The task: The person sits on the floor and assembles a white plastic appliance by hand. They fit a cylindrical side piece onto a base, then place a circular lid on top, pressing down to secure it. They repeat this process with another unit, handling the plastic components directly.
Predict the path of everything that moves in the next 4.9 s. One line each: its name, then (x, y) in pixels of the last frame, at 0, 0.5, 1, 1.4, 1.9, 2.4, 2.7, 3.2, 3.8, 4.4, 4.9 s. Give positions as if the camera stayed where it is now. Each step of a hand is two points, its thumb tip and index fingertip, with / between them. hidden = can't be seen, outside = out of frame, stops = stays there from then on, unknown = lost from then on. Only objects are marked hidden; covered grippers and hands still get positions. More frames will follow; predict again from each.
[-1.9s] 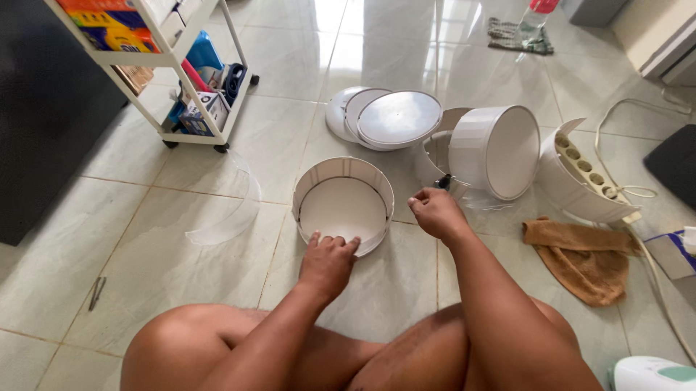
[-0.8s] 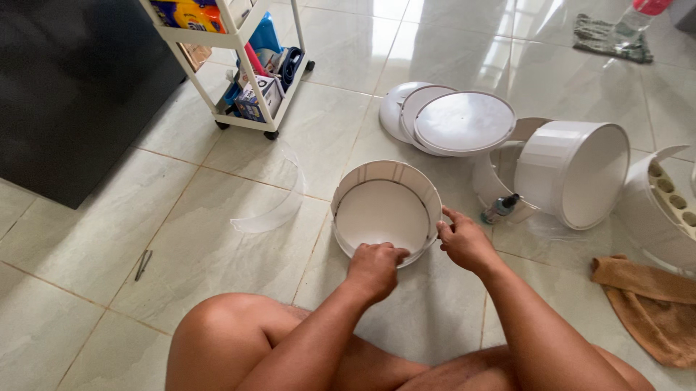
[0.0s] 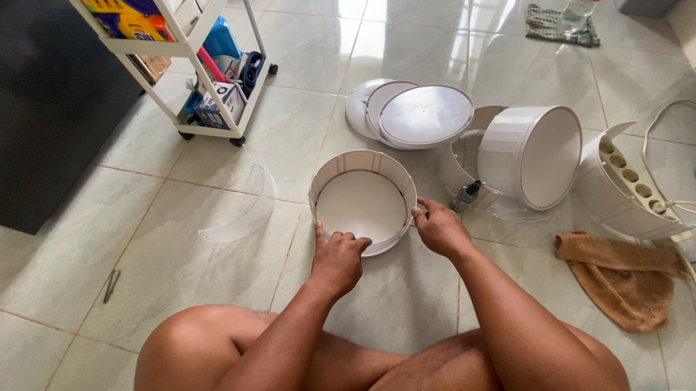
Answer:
white round container base with side wall: (362, 202) (365, 199) (367, 195) (368, 194) (375, 201) (372, 201) (372, 202) (372, 205) (367, 220) (376, 227) (381, 214)
left hand: (347, 249)/(369, 243) (354, 250)/(379, 241) (359, 247)/(387, 239) (383, 242)/(389, 220) (345, 202)/(337, 181) (312, 223)/(308, 188) (320, 225)/(315, 201) (326, 238)/(316, 212) (324, 239)/(319, 226) (328, 247)/(340, 232) (309, 203)/(308, 199)
right hand: (415, 208)/(422, 198) (420, 204)/(423, 197) (420, 201)/(422, 195) (422, 198)/(421, 191) (423, 211)/(427, 196) (424, 212)/(430, 192) (424, 212)/(429, 191) (398, 230)/(412, 178) (355, 171)/(364, 169) (366, 177)/(372, 167) (449, 136)/(459, 149)

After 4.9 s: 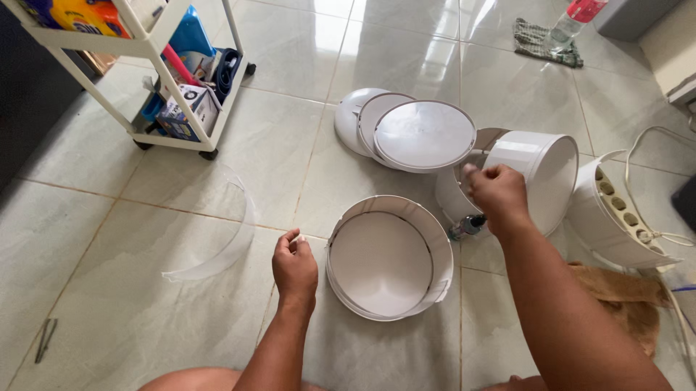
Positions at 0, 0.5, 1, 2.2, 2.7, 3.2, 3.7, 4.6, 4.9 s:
white round container base with side wall: (388, 257) (388, 257) (392, 261) (393, 273) (302, 345) stops
large white circular lid: (424, 135) (426, 134) (450, 143) (465, 165) (440, 179) (381, 226) (369, 225) (376, 236) (363, 235)
left hand: (303, 241)/(300, 233) (319, 220)/(320, 205) (342, 235)/(341, 216) (393, 300)/(401, 292) (366, 270)/(363, 256) (308, 243)/(302, 214) (299, 237)/(300, 222) (269, 252)/(278, 234) (276, 252)/(280, 236)
right hand: (464, 171)/(471, 183) (438, 156)/(431, 162) (484, 188)/(466, 193) (507, 220)/(484, 223) (484, 228)/(462, 233) (447, 228)/(438, 226) (438, 227)/(427, 224) (436, 209)/(429, 209) (422, 211)/(416, 210)

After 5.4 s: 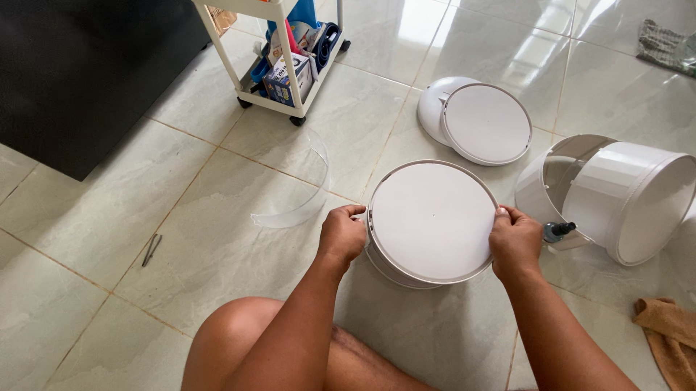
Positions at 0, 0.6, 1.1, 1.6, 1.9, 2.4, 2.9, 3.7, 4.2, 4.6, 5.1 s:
white round container base with side wall: (400, 278) (400, 278) (400, 278) (400, 278) (400, 278) (421, 300) (411, 292) (396, 296) (407, 284) (436, 267) (422, 262)
large white circular lid: (433, 222) (433, 227) (432, 229) (432, 230) (433, 232) (428, 239) (430, 240) (431, 243) (433, 243) (441, 239) (442, 229)
left hand: (361, 223)/(366, 210) (372, 221)/(370, 212) (375, 221)/(372, 211) (372, 218)/(376, 211) (372, 221)/(372, 208) (356, 238)/(354, 226) (367, 232)/(368, 216) (366, 241)/(366, 214) (375, 223)/(380, 205) (388, 215)/(393, 201) (384, 213)/(387, 206)
right hand: (498, 210)/(491, 208) (497, 215)/(491, 212) (504, 229)/(492, 228) (496, 235)/(491, 232) (498, 240)/(494, 235) (488, 212)/(495, 196) (492, 221)/(484, 204) (492, 220)/(482, 205) (491, 220)/(489, 208) (478, 213)/(504, 195) (473, 210)/(506, 195)

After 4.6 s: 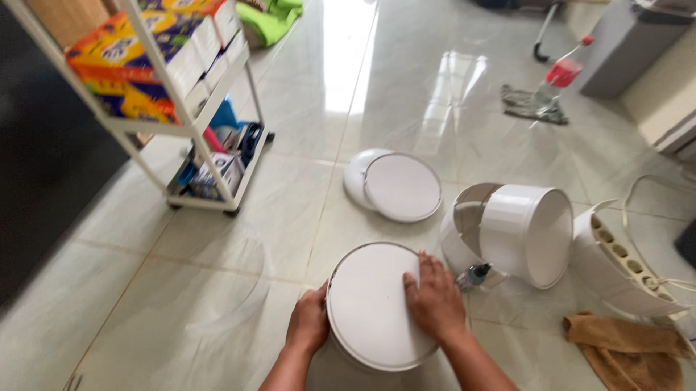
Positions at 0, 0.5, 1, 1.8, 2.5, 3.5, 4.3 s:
white round container base with side wall: (350, 361) (347, 353) (344, 346) (354, 359) (354, 362) (349, 367) (344, 368)
large white circular lid: (383, 305) (384, 293) (387, 303) (387, 305) (386, 307) (386, 314) (388, 318)
left hand: (330, 293)/(333, 277) (329, 290)/(332, 281) (331, 285)/(331, 285) (326, 306)/(333, 279) (323, 304)/(332, 278) (330, 304)/(331, 281) (330, 309)/(329, 286)
right hand: (408, 272)/(425, 250) (402, 271)/(427, 249) (402, 273)/(428, 251) (400, 277)/(423, 252) (397, 276)/(419, 251) (386, 279)/(406, 246) (339, 278)/(351, 256)

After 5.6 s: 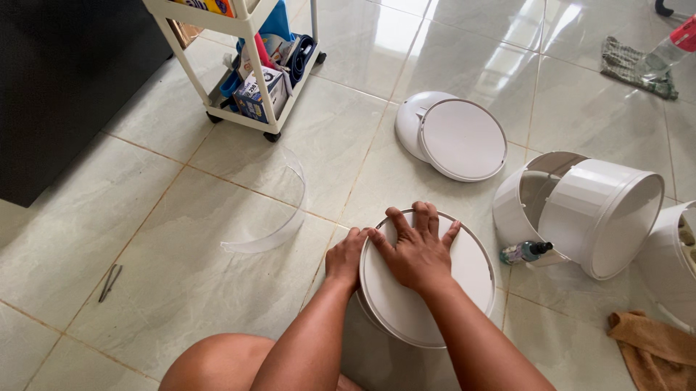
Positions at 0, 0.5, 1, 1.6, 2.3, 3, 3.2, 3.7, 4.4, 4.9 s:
white round container base with side wall: (372, 315) (378, 314) (382, 311) (407, 302) (403, 290) stops
large white circular lid: (426, 277) (432, 275) (431, 270) (434, 245) (437, 240) (428, 236) (421, 233) (435, 234) (424, 232) (426, 230)
left hand: (365, 251)/(371, 232) (372, 249)/(374, 232) (371, 251)/(371, 236) (372, 251)/(370, 222) (378, 223)/(374, 216) (365, 219)/(363, 215) (357, 215)/(354, 226) (405, 227)/(389, 199) (384, 232)/(358, 205) (370, 262)/(394, 212)
right hand: (372, 235)/(390, 213) (377, 247)/(377, 224) (435, 219)/(446, 192) (492, 272)/(492, 266) (498, 261)/(494, 259) (493, 256)/(491, 251) (543, 249)/(541, 254) (509, 244)/(509, 245) (478, 253)/(486, 248) (482, 247)/(486, 238)

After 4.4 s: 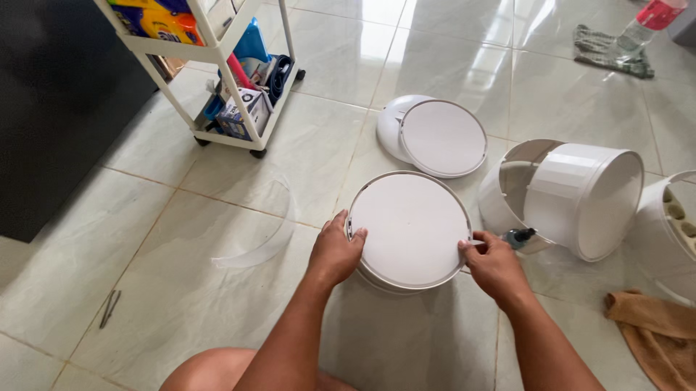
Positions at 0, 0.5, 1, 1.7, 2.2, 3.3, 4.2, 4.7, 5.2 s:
white curved side panel: (551, 192) (551, 192) (551, 192) (551, 192) (560, 179) outside outside outside (681, 181)
white round tray with grid dividers: (609, 205) (609, 205) (609, 205) (609, 205) (619, 202) (691, 171) (608, 151) (588, 194) (625, 186)
left hand: (367, 232)/(341, 209) (356, 262)/(375, 212) (357, 233)/(350, 202) (479, 195)/(470, 203) (538, 173)/(519, 167) (653, 226)/(682, 205) (549, 162)/(525, 145) (545, 185)/(529, 186) (494, 168)/(491, 178)
right hand: (461, 244)/(471, 238) (464, 238)/(470, 229) (471, 241)/(481, 235) (539, 221)/(537, 223) (611, 228)/(628, 228) outside outside outside/(689, 218) (654, 214)/(634, 210)

